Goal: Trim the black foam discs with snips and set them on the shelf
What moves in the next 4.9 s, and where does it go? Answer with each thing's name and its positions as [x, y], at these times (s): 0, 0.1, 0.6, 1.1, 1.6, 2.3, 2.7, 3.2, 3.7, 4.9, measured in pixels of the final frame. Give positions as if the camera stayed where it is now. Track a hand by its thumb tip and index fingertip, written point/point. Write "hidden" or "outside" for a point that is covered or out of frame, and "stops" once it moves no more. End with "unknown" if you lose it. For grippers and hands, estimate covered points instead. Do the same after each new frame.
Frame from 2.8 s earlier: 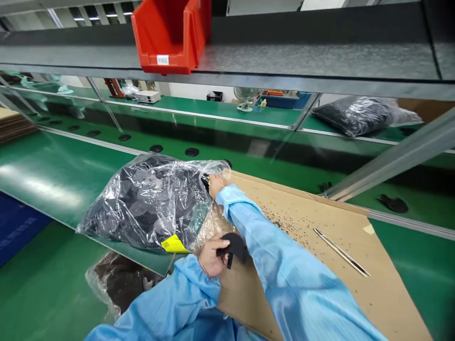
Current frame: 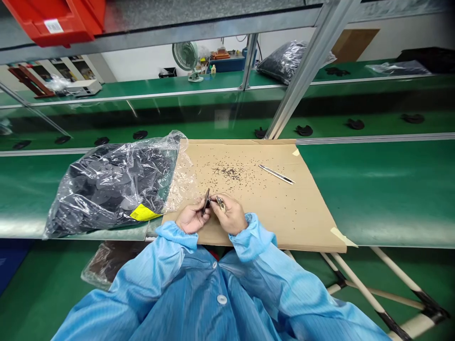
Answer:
small snips with cream handles: [220, 203] [220, 204] [233, 192] [255, 182] [258, 180] [255, 180] [239, 186] [207, 206] stops
curved black plastic part: [205, 203] [205, 203] [202, 192] [198, 160] [194, 135] stops
curved black plastic part: [260, 133] [260, 133] [260, 133] [260, 133] [260, 133] [243, 137] [198, 185] [187, 201] [187, 202] [190, 197]
black foam disc: [208, 197] [208, 197] [208, 194] [200, 160] [194, 135] stops
left hand: [206, 200]/[208, 196] [207, 202]/[209, 196] [206, 190]/[205, 184] [201, 134]/[202, 126] [252, 132]/[244, 125] [245, 133]/[242, 131] [199, 180]/[198, 174] [189, 195]/[188, 190] [190, 195]/[189, 190] [190, 189]/[195, 188]
right hand: [213, 202]/[209, 201] [213, 204]/[209, 202] [225, 192]/[223, 188] [246, 178]/[243, 180] [249, 175]/[245, 181] [246, 176]/[242, 180] [230, 187]/[236, 174] [205, 208]/[203, 195] [208, 208]/[203, 196] [204, 210]/[203, 200]

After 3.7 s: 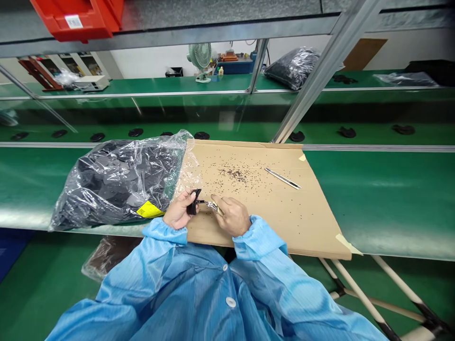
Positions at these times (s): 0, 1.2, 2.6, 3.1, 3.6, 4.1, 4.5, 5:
small snips with cream handles: [214, 207] [214, 205] [210, 209] [214, 201] [234, 201] [230, 195] [181, 193] [165, 196]
curved black plastic part: [194, 202] [197, 196] [199, 203] [191, 198] [182, 200] [191, 202] [180, 220] [174, 227]
left hand: [197, 194]/[196, 189] [197, 189]/[202, 187] [205, 194]/[206, 193] [197, 192]/[202, 189] [191, 193]/[194, 190] [190, 193]/[193, 195] [180, 217]/[179, 210] [171, 224]/[171, 221]
right hand: [215, 209]/[210, 196] [211, 210]/[210, 201] [216, 214]/[214, 213] [208, 208]/[207, 208] [230, 189]/[219, 196] [221, 189]/[219, 192] [183, 196]/[181, 194] [165, 204]/[162, 198]

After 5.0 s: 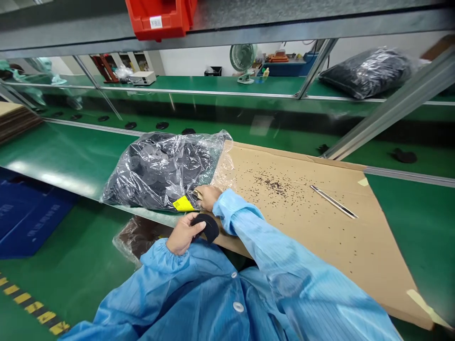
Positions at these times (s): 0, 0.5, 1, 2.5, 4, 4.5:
small snips with cream handles: [198, 194] [205, 191] [263, 202] [269, 210] [302, 199] [302, 201]
curved black plastic part: [206, 227] [206, 227] [219, 202] [230, 207] [249, 140] [242, 139]
black foam disc: hidden [199, 189] [237, 195] [239, 209] [249, 140] [242, 139]
left hand: [206, 224]/[204, 220] [211, 234]/[212, 227] [230, 205]/[229, 202] [251, 213]/[247, 203] [262, 141]/[260, 131] [316, 154]/[309, 141]
right hand: [197, 202]/[194, 195] [204, 193]/[203, 189] [248, 203]/[251, 200] [253, 210]/[256, 210] [291, 193]/[289, 198] [295, 196]/[295, 200]

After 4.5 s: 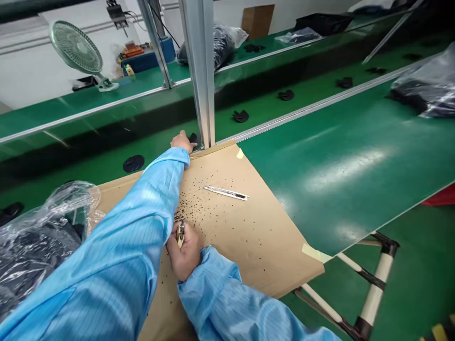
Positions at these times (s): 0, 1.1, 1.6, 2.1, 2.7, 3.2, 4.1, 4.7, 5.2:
small snips with cream handles: [181, 232] [136, 295] [136, 290] [139, 276] [143, 273] [121, 304] [132, 288] [74, 304] [72, 302]
curved black plastic part: [193, 140] outside outside outside outside outside outside outside outside
left hand: [197, 145]/[185, 135] [85, 304]/[94, 281] [90, 300]/[99, 278] [97, 290]/[99, 273] [94, 282]/[100, 270] [90, 292]/[99, 281] [92, 286]/[102, 278] outside outside
right hand: [169, 234]/[172, 239] [132, 305]/[125, 280] [133, 303]/[127, 278] [147, 281]/[135, 266] [141, 281]/[133, 263] [128, 312]/[120, 298] [127, 304]/[127, 299] [78, 315]/[72, 311] [72, 315]/[67, 303]

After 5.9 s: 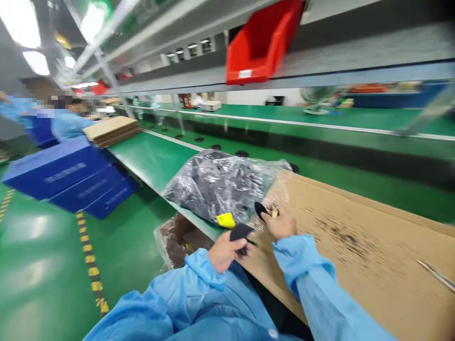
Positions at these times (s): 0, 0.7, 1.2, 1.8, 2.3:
small snips with cream handles: [274, 210] [333, 264] [332, 265] [339, 270] [326, 275]
curved black plastic part: [242, 235] [288, 238] [292, 247] [297, 252] [299, 258]
black foam disc: [261, 210] [305, 252] [306, 256] [311, 261] [304, 254]
left hand: [249, 241]/[250, 236] [303, 250]/[295, 238] [309, 259]/[303, 247] [311, 258]/[306, 246] [297, 257]/[297, 255]
right hand: [264, 214]/[265, 210] [316, 257]/[318, 255] [313, 260]/[315, 260] [315, 260]/[318, 262] [315, 267]/[308, 261]

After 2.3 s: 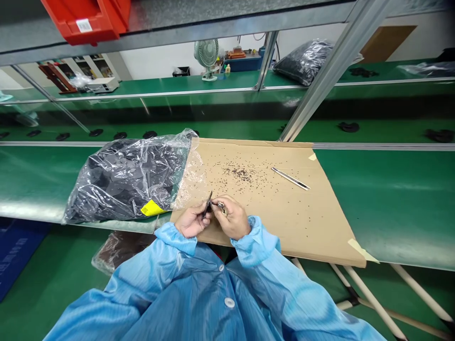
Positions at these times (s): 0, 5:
small snips with cream handles: [221, 207] [343, 317]
curved black plastic part: [208, 205] [207, 135]
black foam disc: [210, 200] [207, 135]
left hand: [209, 205]/[209, 203] [208, 224]/[216, 211]
right hand: [214, 206]/[210, 204] [332, 302]/[325, 301]

